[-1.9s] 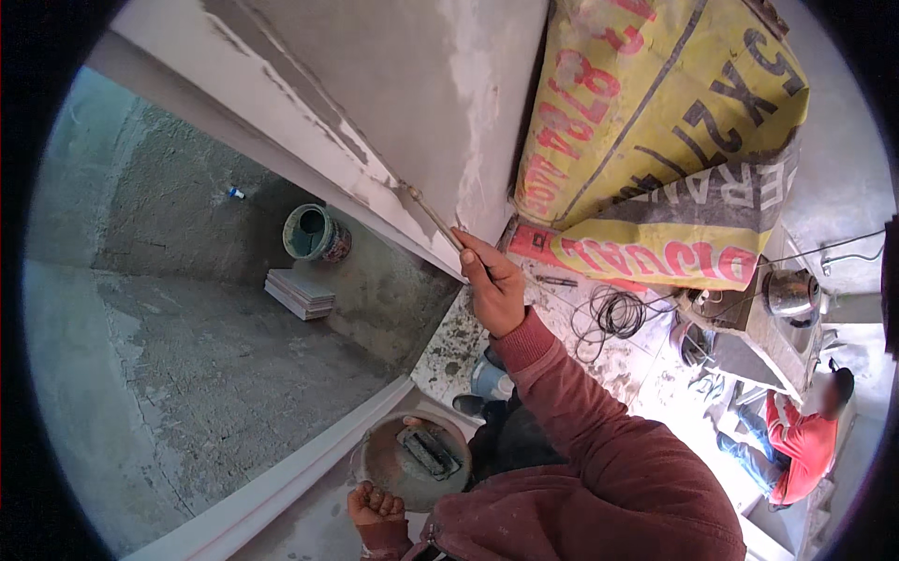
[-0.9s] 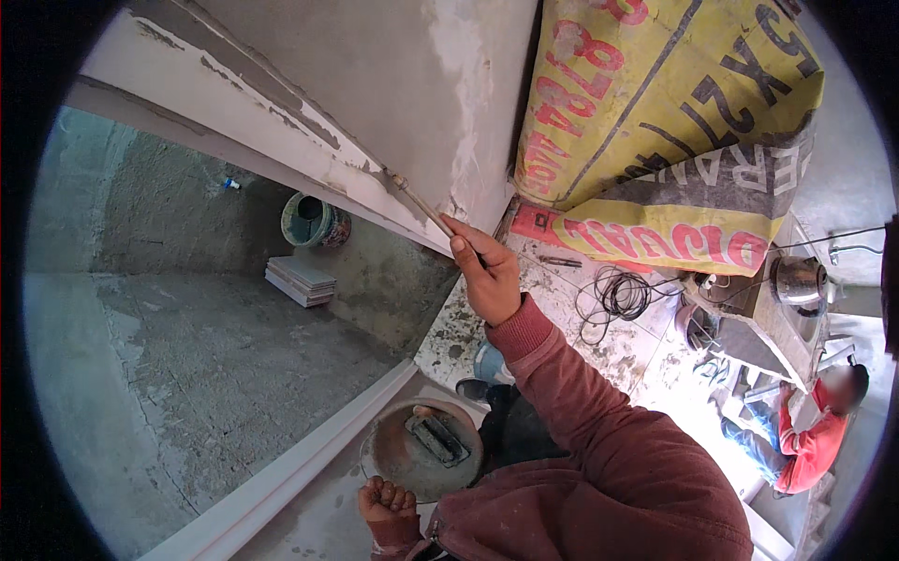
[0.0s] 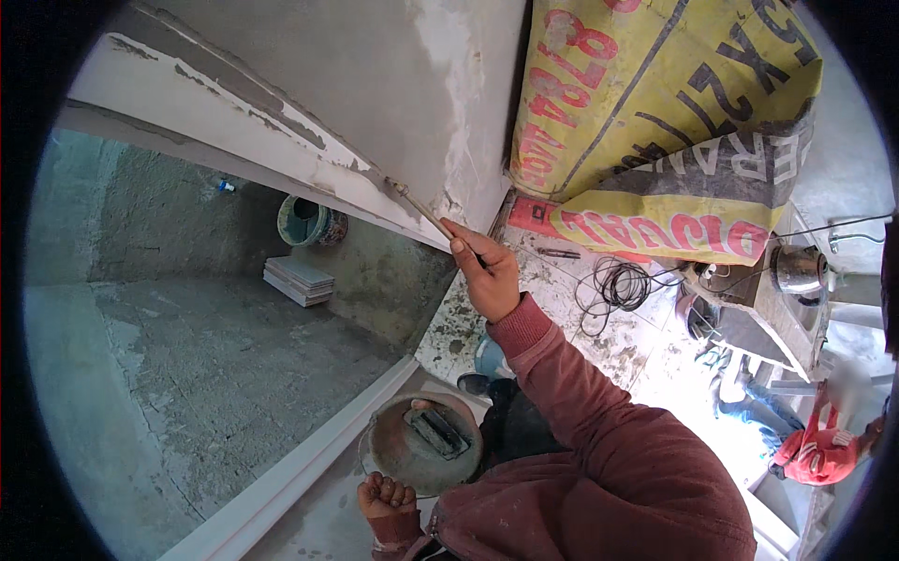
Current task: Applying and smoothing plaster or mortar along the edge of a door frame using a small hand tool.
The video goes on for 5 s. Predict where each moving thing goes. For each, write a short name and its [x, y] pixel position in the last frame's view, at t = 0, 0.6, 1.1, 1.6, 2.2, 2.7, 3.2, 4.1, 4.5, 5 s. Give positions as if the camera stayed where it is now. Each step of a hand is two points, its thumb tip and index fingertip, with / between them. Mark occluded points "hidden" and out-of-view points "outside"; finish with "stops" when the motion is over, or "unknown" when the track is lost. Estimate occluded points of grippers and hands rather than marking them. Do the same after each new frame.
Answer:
small wooden-handled brush: [430, 216] [434, 221] hidden hidden [437, 225] [416, 217] [421, 222] [432, 227] [434, 330] hidden
mortar bucket with trowel inside: [424, 443] [426, 441] [413, 428] [408, 414] [418, 419] [426, 414] [423, 413] [426, 413] [424, 419] [409, 397]
left hand: [368, 477]/[375, 489] [365, 473]/[375, 490] [353, 452]/[364, 469] [340, 440]/[350, 453] [351, 445]/[361, 460] [362, 446]/[372, 459] [362, 443]/[370, 456] [362, 442]/[371, 454] [360, 447]/[369, 458] [357, 424]/[367, 435]
right hand: [455, 243]/[448, 224] [457, 243]/[451, 226] [439, 423]/[441, 420] [455, 401]/[454, 394] [463, 258]/[458, 247] [444, 245]/[433, 244] [448, 247]/[439, 246] [454, 250]/[445, 250] [459, 339]/[455, 331] [449, 378]/[450, 377]

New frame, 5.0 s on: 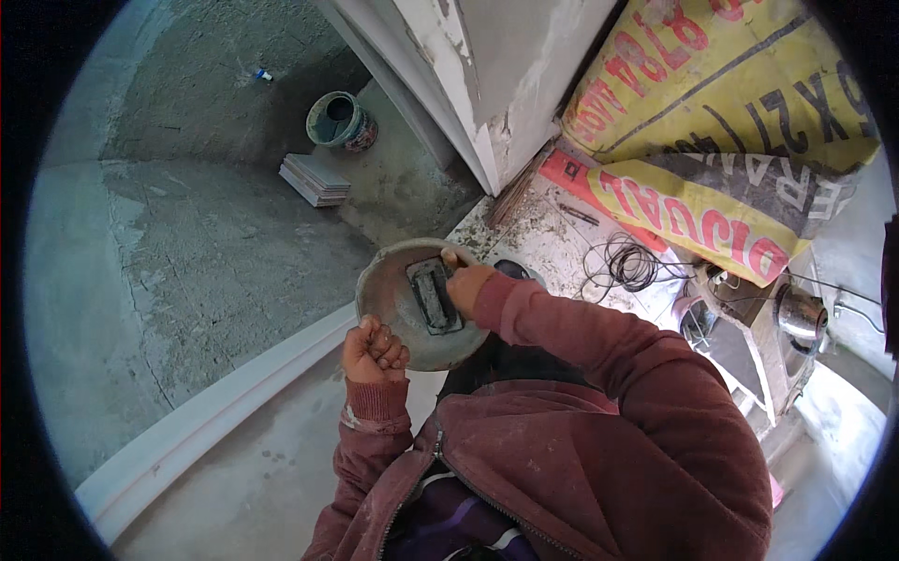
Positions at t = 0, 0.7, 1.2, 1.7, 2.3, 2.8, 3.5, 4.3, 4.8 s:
small wooden-handled brush: hidden hidden [510, 171] [494, 134] [502, 130] [501, 134] [501, 139] [500, 143] [502, 150]
mortar bucket with trowel inside: [421, 303] [431, 314] [425, 308] [439, 327] [443, 315] [441, 320] [441, 314] stops
left hand: [361, 321]/[369, 335] [365, 313]/[375, 327] [356, 324]/[362, 339] [376, 340]/[382, 350] [379, 336]/[384, 349] [379, 334]/[384, 348] [377, 331]/[381, 347] [377, 332]/[383, 345] [380, 331]/[386, 341]
right hand: [459, 296]/[459, 296] [490, 318]/[501, 303] [536, 203]/[528, 188] [521, 161]/[512, 147] [531, 153]/[522, 139] unknown

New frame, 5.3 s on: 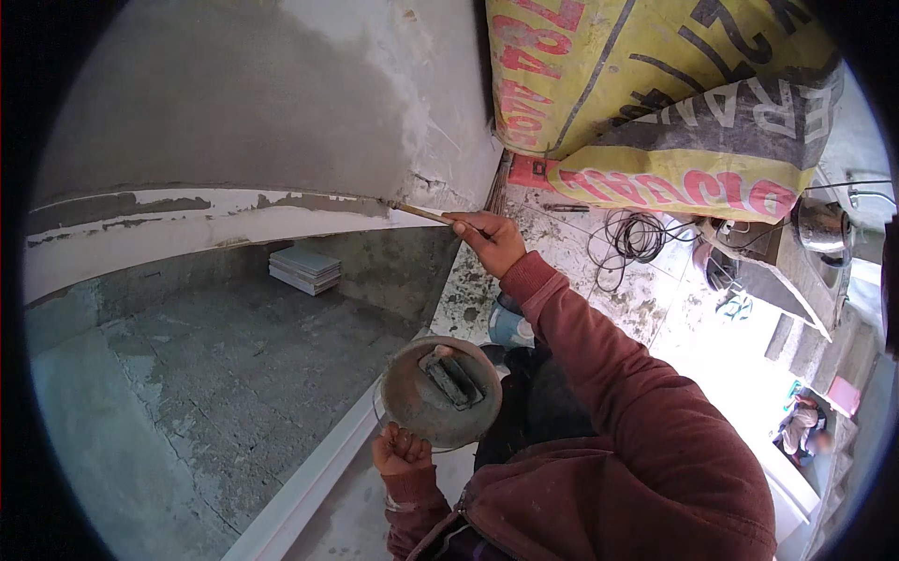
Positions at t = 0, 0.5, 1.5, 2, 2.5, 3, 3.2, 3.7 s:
mortar bucket with trowel inside: [441, 393] [439, 388] [435, 389] [414, 408] [387, 450] [331, 538] [330, 550] [330, 530]
left hand: [384, 429]/[392, 434] [381, 424]/[389, 433] [379, 424]/[385, 436] [357, 433]/[368, 441] [320, 460]/[332, 457] [269, 521]/[276, 510] [275, 535]/[281, 525] [300, 510]/[322, 518]
right hand: [459, 227]/[449, 217] [471, 239]/[460, 229] [465, 233]/[457, 225] [457, 406]/[451, 401] [440, 416]/[444, 409] [347, 420]/[341, 410] [345, 407]/[344, 392] [335, 469]/[311, 451]

